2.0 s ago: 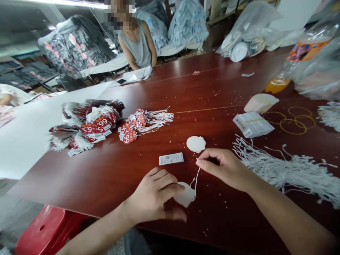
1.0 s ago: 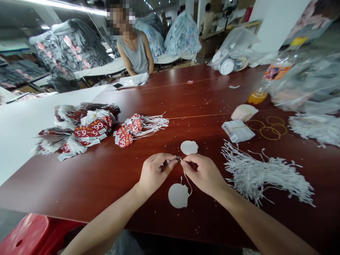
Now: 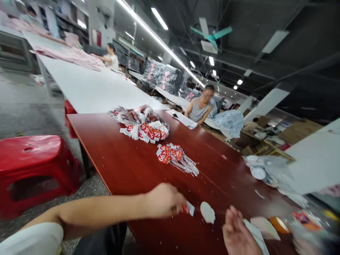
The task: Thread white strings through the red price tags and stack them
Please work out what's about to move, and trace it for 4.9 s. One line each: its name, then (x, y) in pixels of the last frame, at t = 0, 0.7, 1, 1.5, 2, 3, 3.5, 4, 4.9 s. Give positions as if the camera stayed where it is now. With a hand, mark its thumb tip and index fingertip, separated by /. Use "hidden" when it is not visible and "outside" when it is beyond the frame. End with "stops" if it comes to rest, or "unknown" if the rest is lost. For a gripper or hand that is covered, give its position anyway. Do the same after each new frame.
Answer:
red price tag: hidden hidden hidden hidden hidden (214, 216) (213, 221) (214, 224) (206, 238)
white string: hidden hidden hidden hidden hidden (218, 227) (216, 223) (220, 242) (213, 247)
small barcode label: hidden (185, 204) (185, 204) (185, 204) (185, 204) hidden hidden hidden (201, 207)
left hand: (177, 208)/(184, 208) (176, 154)/(169, 144) (178, 152)/(172, 144) (177, 150)/(175, 145) (199, 182)/(198, 181) (210, 210)/(209, 210) (210, 217)/(211, 217) (211, 225)/(212, 225) (203, 207)/(204, 208)
right hand: (232, 211)/(231, 209) (192, 168)/(192, 167) (184, 161)/(187, 159) (207, 181)/(205, 179) (238, 254)/outside (220, 228)/(216, 233) (217, 224)/(215, 234) (221, 225)/(214, 224) (212, 224)/(210, 227)

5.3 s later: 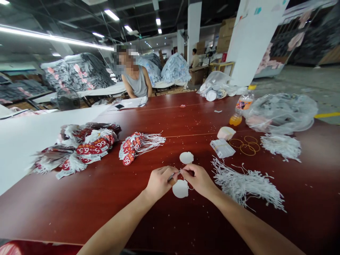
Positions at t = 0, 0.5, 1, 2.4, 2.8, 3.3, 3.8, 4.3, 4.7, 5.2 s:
red price tag: (181, 188) (189, 191) (126, 165) hidden hidden hidden hidden hidden hidden hidden
white string: (189, 186) (195, 189) (140, 157) hidden hidden hidden hidden hidden hidden hidden
small barcode label: (173, 176) (191, 190) hidden hidden hidden hidden hidden hidden hidden hidden
red price tag: hidden hidden hidden (189, 157) (174, 169) (176, 176) (174, 184) (175, 183) (175, 183) (183, 184)
white string: hidden hidden hidden hidden (182, 174) (186, 178) (180, 184) (185, 185) (186, 183) (189, 176)
small barcode label: hidden (161, 173) (161, 173) (161, 173) (163, 173) (166, 172) (169, 171) (167, 165) (171, 170) (182, 183)
left hand: (176, 174)/(178, 173) (188, 201)/(190, 193) (125, 162)/(132, 158) (188, 157)/(187, 159) (173, 168)/(173, 168) (174, 174)/(176, 176) (169, 172)/(169, 172) (169, 166)/(170, 164) (174, 174)/(178, 167) (181, 189)/(185, 185)
right hand: (182, 171)/(183, 176) (203, 176)/(201, 182) (157, 152)/(157, 148) (186, 185)/(183, 187) (184, 169)/(184, 170) (180, 169)/(180, 170) (179, 182)/(179, 182) (179, 170)/(180, 174) (178, 167)/(182, 172) (204, 158)/(205, 162)

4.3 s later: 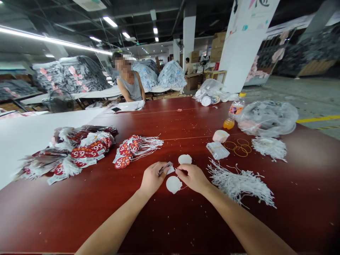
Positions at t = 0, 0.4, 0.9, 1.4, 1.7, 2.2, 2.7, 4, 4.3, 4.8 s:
red price tag: (174, 184) (174, 184) (182, 185) (118, 156) hidden hidden hidden hidden hidden hidden
white string: (184, 186) (185, 184) (188, 176) (140, 156) hidden hidden hidden hidden hidden hidden
small barcode label: (166, 166) (170, 172) (181, 183) hidden hidden hidden hidden hidden hidden hidden
red price tag: hidden hidden hidden hidden hidden (186, 161) (185, 161) (177, 175) (178, 172) (162, 164)
white string: hidden hidden hidden hidden hidden hidden (188, 191) (188, 185) (186, 180) (185, 180)
left hand: (168, 168)/(169, 166) (173, 175)/(177, 169) (180, 190)/(184, 186) (125, 158)/(127, 150) (166, 172)/(166, 167) (184, 169)/(188, 161) (185, 160)/(184, 162) (175, 173)/(176, 172) (176, 172)/(177, 172) (162, 163)/(162, 162)
right hand: (178, 171)/(179, 176) (177, 169)/(181, 174) (202, 158)/(203, 162) (153, 154)/(154, 150) (200, 168)/(202, 168) (193, 184)/(191, 183) (182, 181)/(184, 185) (182, 169)/(189, 175) (186, 170)/(186, 171) (175, 169)/(177, 171)

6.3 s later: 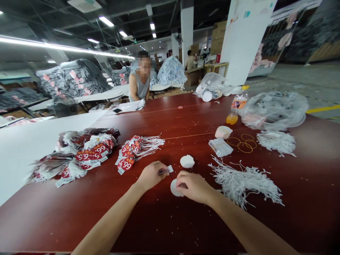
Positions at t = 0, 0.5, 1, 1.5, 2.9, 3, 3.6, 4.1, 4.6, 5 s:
red price tag: (176, 188) (176, 192) (176, 192) (152, 188) hidden hidden hidden hidden hidden hidden
white string: (181, 187) (184, 188) (182, 182) (170, 173) hidden hidden hidden hidden hidden hidden
small barcode label: (167, 169) (169, 167) (171, 180) (149, 187) hidden hidden hidden hidden hidden hidden
red price tag: hidden hidden hidden hidden (190, 161) (189, 163) (178, 172) (171, 180) (176, 192) (171, 202)
white string: hidden hidden hidden hidden hidden hidden (182, 185) (176, 188) (184, 188) (172, 196)
left hand: (167, 172)/(167, 171) (169, 168)/(169, 168) (176, 182)/(176, 183) (146, 186)/(151, 183) (189, 166)/(191, 161) (189, 165)/(191, 163) (172, 172)/(172, 170) (167, 182)/(171, 181) (172, 187)/(170, 177) (166, 171)/(166, 171)
right hand: (179, 186)/(178, 187) (179, 174)/(182, 182) (179, 177)/(180, 181) (182, 155)/(182, 154) (192, 195)/(189, 192) (190, 202)/(188, 200) (184, 171)/(186, 177) (174, 175)/(179, 181) (185, 182)/(190, 186) (166, 190)/(169, 191)

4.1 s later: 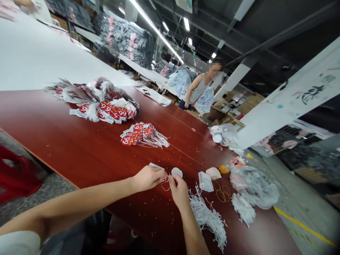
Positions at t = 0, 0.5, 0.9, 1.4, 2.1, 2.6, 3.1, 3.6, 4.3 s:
red price tag: (164, 178) (159, 189) (152, 193) (152, 193) (152, 193) (154, 193) (133, 135) hidden hidden
white string: (165, 186) (169, 190) (158, 189) (164, 186) (165, 185) (169, 185) (145, 145) hidden hidden
small barcode label: (156, 166) (159, 166) (161, 166) (165, 171) (165, 172) (156, 190) hidden hidden hidden
left hand: (164, 178)/(165, 179) (160, 183)/(163, 175) (160, 169)/(160, 168) (166, 172)/(167, 172) (167, 175)/(168, 174) (151, 199)/(155, 192) (134, 138)/(135, 133) (159, 154)/(160, 151) (179, 172)/(176, 172)
right hand: (171, 177)/(170, 183) (174, 187)/(174, 193) (156, 182)/(157, 185) (169, 175)/(166, 180) (171, 176)/(168, 180) (185, 179)/(183, 182) (160, 148)/(161, 145) (189, 193)/(190, 193) (173, 187)/(171, 190)

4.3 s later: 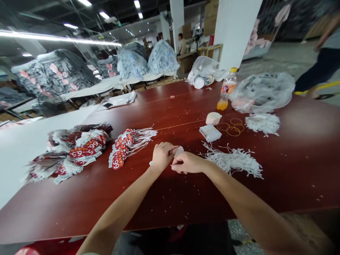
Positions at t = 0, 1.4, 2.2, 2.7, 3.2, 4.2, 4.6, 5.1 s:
red price tag: (174, 150) (166, 177) (166, 172) (154, 169) (119, 151) hidden hidden hidden
white string: hidden (172, 175) (174, 167) (168, 157) hidden hidden hidden hidden
small barcode label: (151, 164) (162, 156) (160, 163) (156, 167) hidden hidden hidden hidden
red price tag: hidden hidden hidden hidden hidden (171, 154) (167, 161) (169, 173)
left hand: (175, 149)/(174, 151) (159, 157)/(160, 158) (166, 163)/(165, 163) (149, 170)/(156, 167) (131, 151)/(119, 146) (173, 154)/(172, 154) (169, 162)/(171, 161) (162, 164)/(162, 159)
right hand: (175, 167)/(176, 171) (168, 173)/(170, 172) (168, 160)/(170, 162) (181, 142)/(180, 140) (155, 155)/(153, 151) (176, 166)/(179, 170) (175, 158)/(178, 162) (173, 170)/(173, 171)

